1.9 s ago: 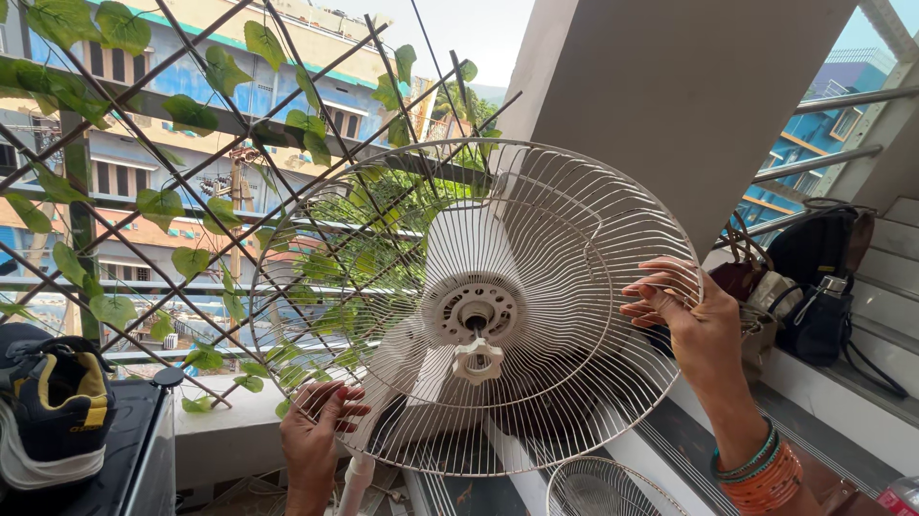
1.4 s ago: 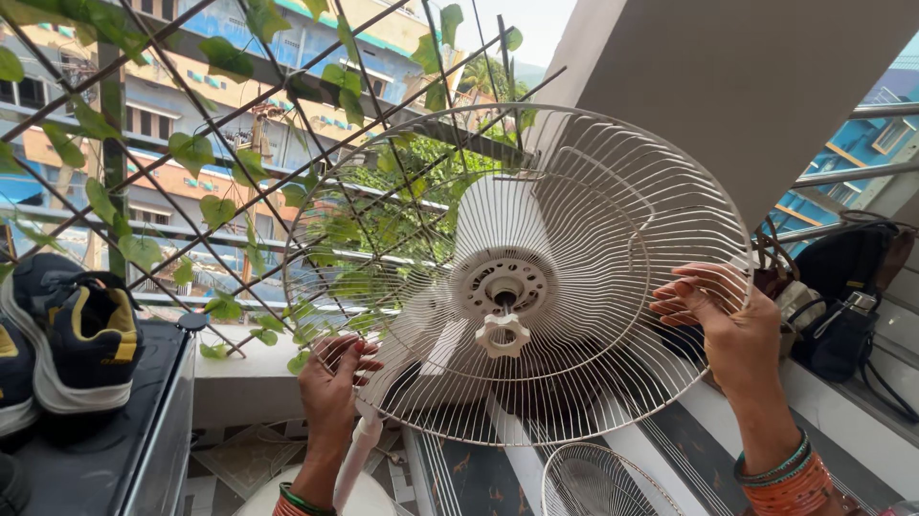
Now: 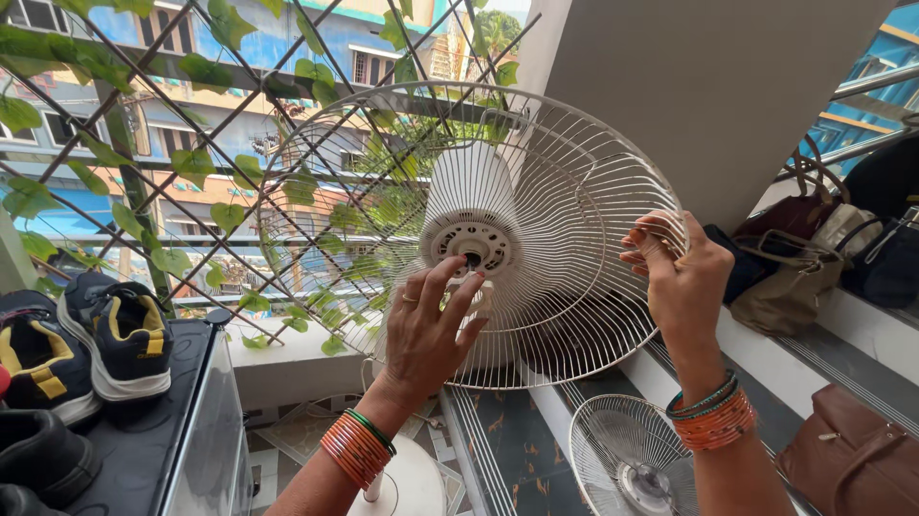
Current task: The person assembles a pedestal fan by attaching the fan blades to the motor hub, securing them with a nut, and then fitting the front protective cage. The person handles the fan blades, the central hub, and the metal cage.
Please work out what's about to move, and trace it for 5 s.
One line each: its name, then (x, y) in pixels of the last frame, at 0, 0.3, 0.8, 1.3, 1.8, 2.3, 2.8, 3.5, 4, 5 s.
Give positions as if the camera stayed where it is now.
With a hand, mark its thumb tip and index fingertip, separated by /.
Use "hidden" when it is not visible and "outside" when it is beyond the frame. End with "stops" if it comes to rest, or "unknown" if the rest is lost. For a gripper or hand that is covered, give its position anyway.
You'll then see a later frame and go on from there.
white plastic lock nut: (468, 291) (464, 275) (462, 269) (460, 270) (462, 268) stops
left hand: (480, 315)/(475, 274) (471, 293)/(469, 257) (480, 286)/(466, 248) (485, 283)/(464, 254) (482, 288)/(465, 249) (468, 286)/(498, 268) (483, 285)/(464, 256) (474, 280)/(480, 253) (465, 277)/(475, 247) (467, 281)/(474, 257)

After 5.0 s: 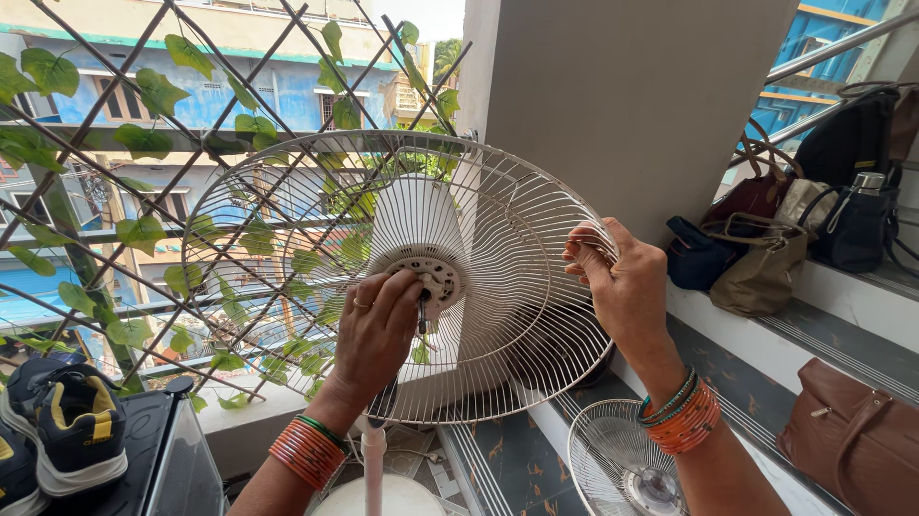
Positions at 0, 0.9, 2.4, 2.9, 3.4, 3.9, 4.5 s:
left hand: (416, 306)/(416, 282) (411, 312)/(397, 280) (441, 322)/(414, 285) (420, 310)/(418, 270) (417, 307)/(440, 278) (418, 304)/(421, 274) (411, 317)/(451, 297)

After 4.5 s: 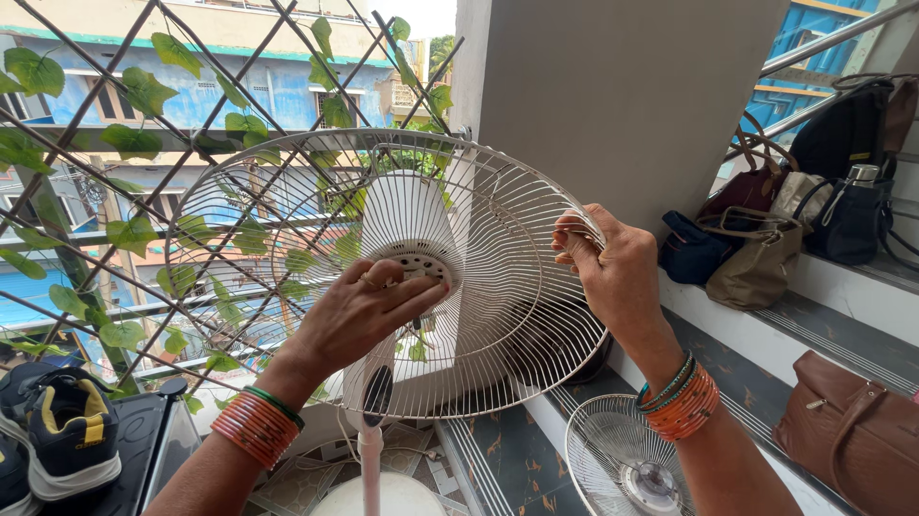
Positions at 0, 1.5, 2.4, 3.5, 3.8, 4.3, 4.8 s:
left hand: (400, 312)/(440, 290) (406, 309)/(433, 280) (367, 325)/(350, 291) (286, 393)/(265, 367) (287, 393)/(269, 368) (294, 391)/(277, 366) (297, 376)/(292, 354)
right hand: (559, 232)/(558, 221) (560, 230)/(558, 218) (558, 224)/(556, 214) (567, 215)/(562, 209) (567, 212)/(562, 206) (563, 203)/(558, 194) (565, 215)/(563, 208)

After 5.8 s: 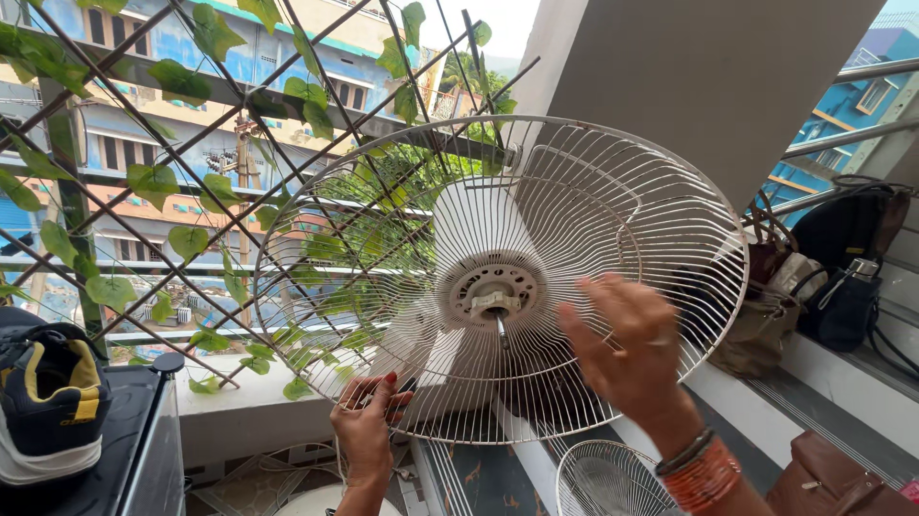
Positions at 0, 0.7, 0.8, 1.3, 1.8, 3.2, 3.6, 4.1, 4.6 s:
right hand: (567, 314)/(570, 298) (481, 318)/(506, 287) (489, 318)/(497, 288) (472, 326)/(495, 284) (492, 325)/(493, 284) (499, 312)/(490, 282) (470, 319)/(515, 288) (486, 313)/(506, 285) (560, 374)/(607, 352)

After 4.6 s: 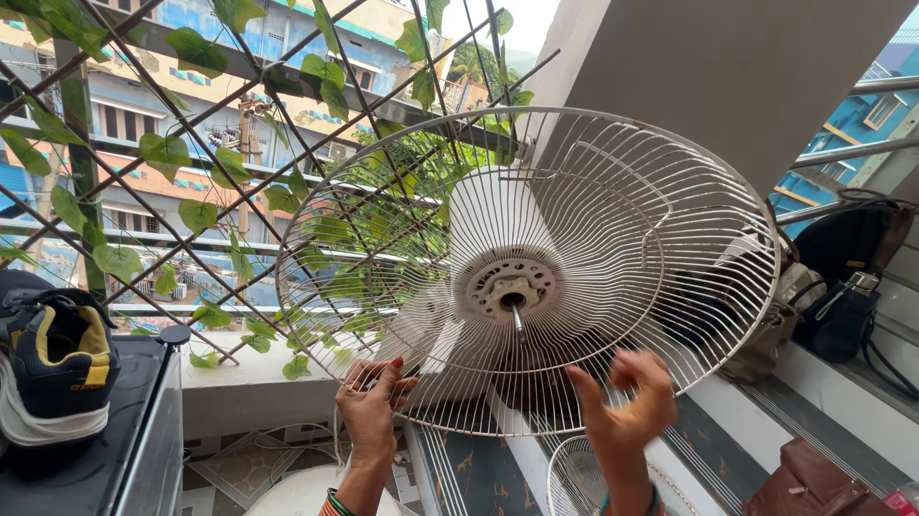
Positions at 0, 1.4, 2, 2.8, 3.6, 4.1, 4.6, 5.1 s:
white wire rear fan cage: (513, 281) (477, 286) (479, 279) (479, 280) (479, 281) (478, 284) (475, 282) (470, 282)
left hand: (393, 363)/(393, 369) (401, 430)/(375, 432) (512, 313)/(527, 281) (531, 312)/(551, 282) (515, 307)/(525, 279) (518, 319)/(538, 272) (524, 329)/(532, 281) (520, 324)/(553, 288)
right hand: (572, 374)/(621, 356) (557, 393)/(564, 396) stops

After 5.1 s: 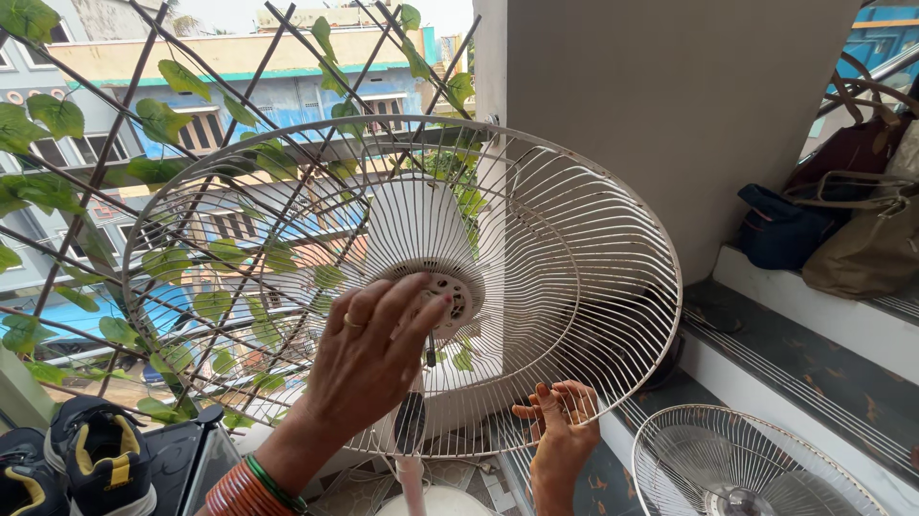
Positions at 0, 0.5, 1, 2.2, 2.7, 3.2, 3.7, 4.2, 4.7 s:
left hand: (422, 339)/(431, 297) (413, 336)/(426, 294) (424, 338)/(436, 295) (430, 335)/(449, 305) (427, 324)/(427, 289) (419, 337)/(416, 299) (419, 325)/(442, 289) (337, 330)/(332, 299) (430, 327)/(412, 293)

